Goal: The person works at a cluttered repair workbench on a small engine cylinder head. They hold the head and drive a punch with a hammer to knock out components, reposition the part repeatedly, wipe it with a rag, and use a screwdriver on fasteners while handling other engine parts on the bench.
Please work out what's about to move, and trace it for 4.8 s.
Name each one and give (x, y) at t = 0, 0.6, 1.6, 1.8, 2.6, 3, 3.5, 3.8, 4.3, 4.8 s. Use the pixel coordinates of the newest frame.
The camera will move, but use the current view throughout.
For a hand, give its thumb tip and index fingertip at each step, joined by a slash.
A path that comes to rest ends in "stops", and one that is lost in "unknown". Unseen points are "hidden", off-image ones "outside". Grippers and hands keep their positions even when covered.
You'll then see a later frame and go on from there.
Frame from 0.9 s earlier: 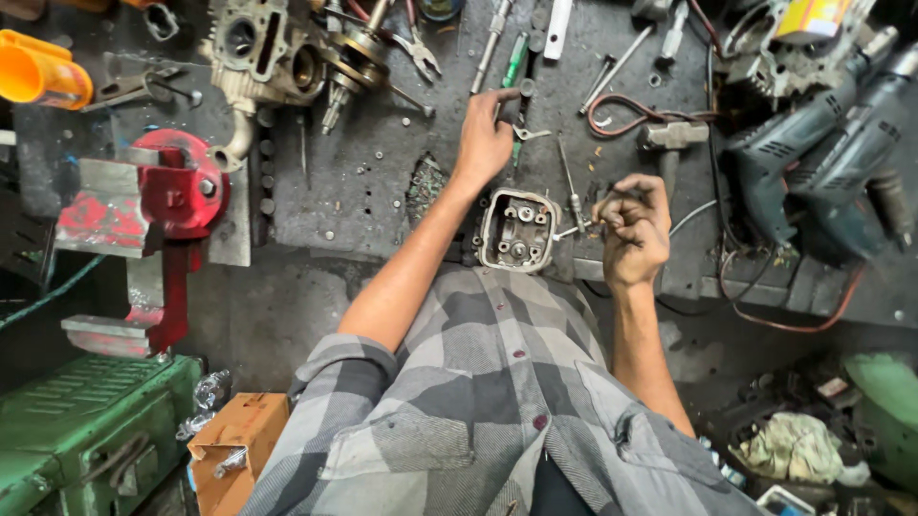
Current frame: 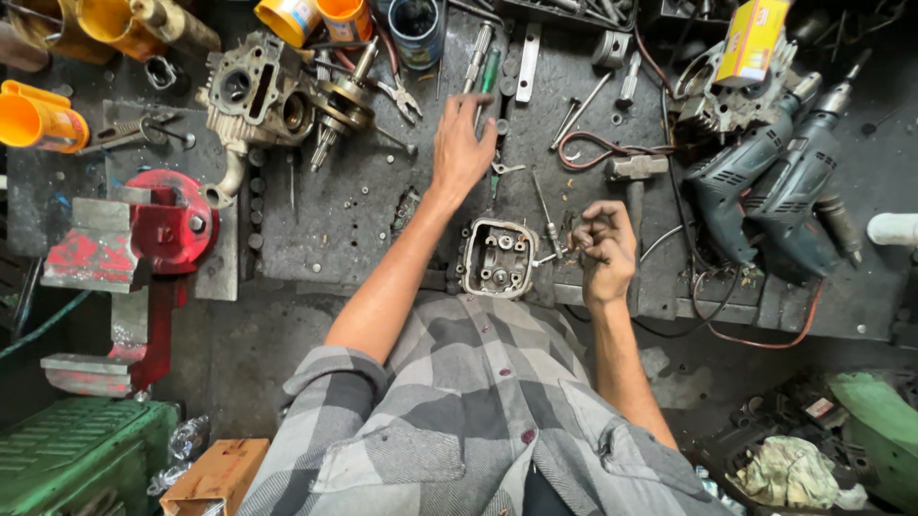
yellow-handled screwdriver: hidden hidden hidden hidden (521, 149) (603, 200) (624, 238) (621, 247) (593, 277) (612, 281)
left hand: (486, 124)/(485, 99) (440, 225)/(449, 198) (342, 46)/(333, 40) (337, 53)/(330, 42) (481, 195)/(476, 180) (476, 222)/(478, 204) (481, 231)/(494, 223) (480, 235)/(487, 234) (489, 234)/(492, 234) (490, 236)/(491, 235)
right hand: (595, 249)/(592, 216) (562, 236)/(565, 197) (497, 263)/(491, 231) (530, 266)/(530, 240) (530, 152)/(523, 132) (583, 200)/(617, 175) (619, 237)/(657, 225) (591, 258)/(628, 240) (592, 296)/(618, 272) (605, 301)/(619, 259)

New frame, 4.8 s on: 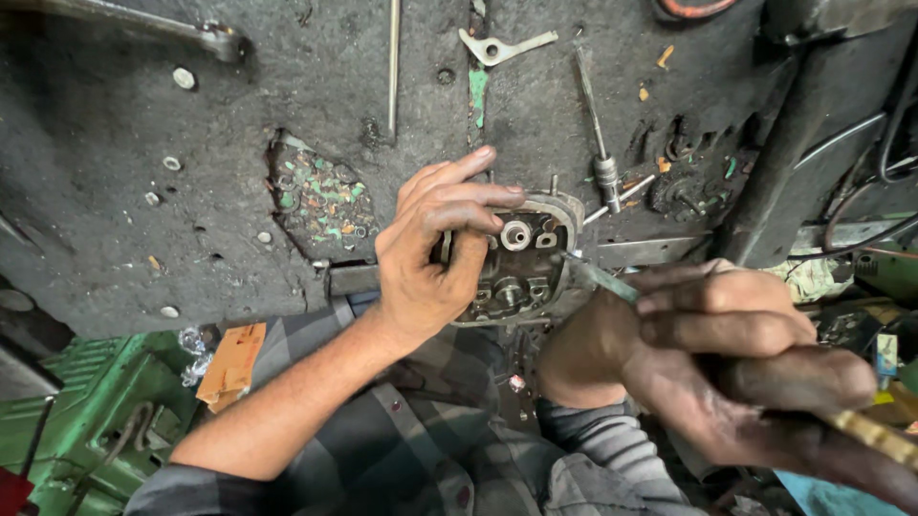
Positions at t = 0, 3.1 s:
left hand: (479, 212)/(481, 223) (455, 210)/(448, 225)

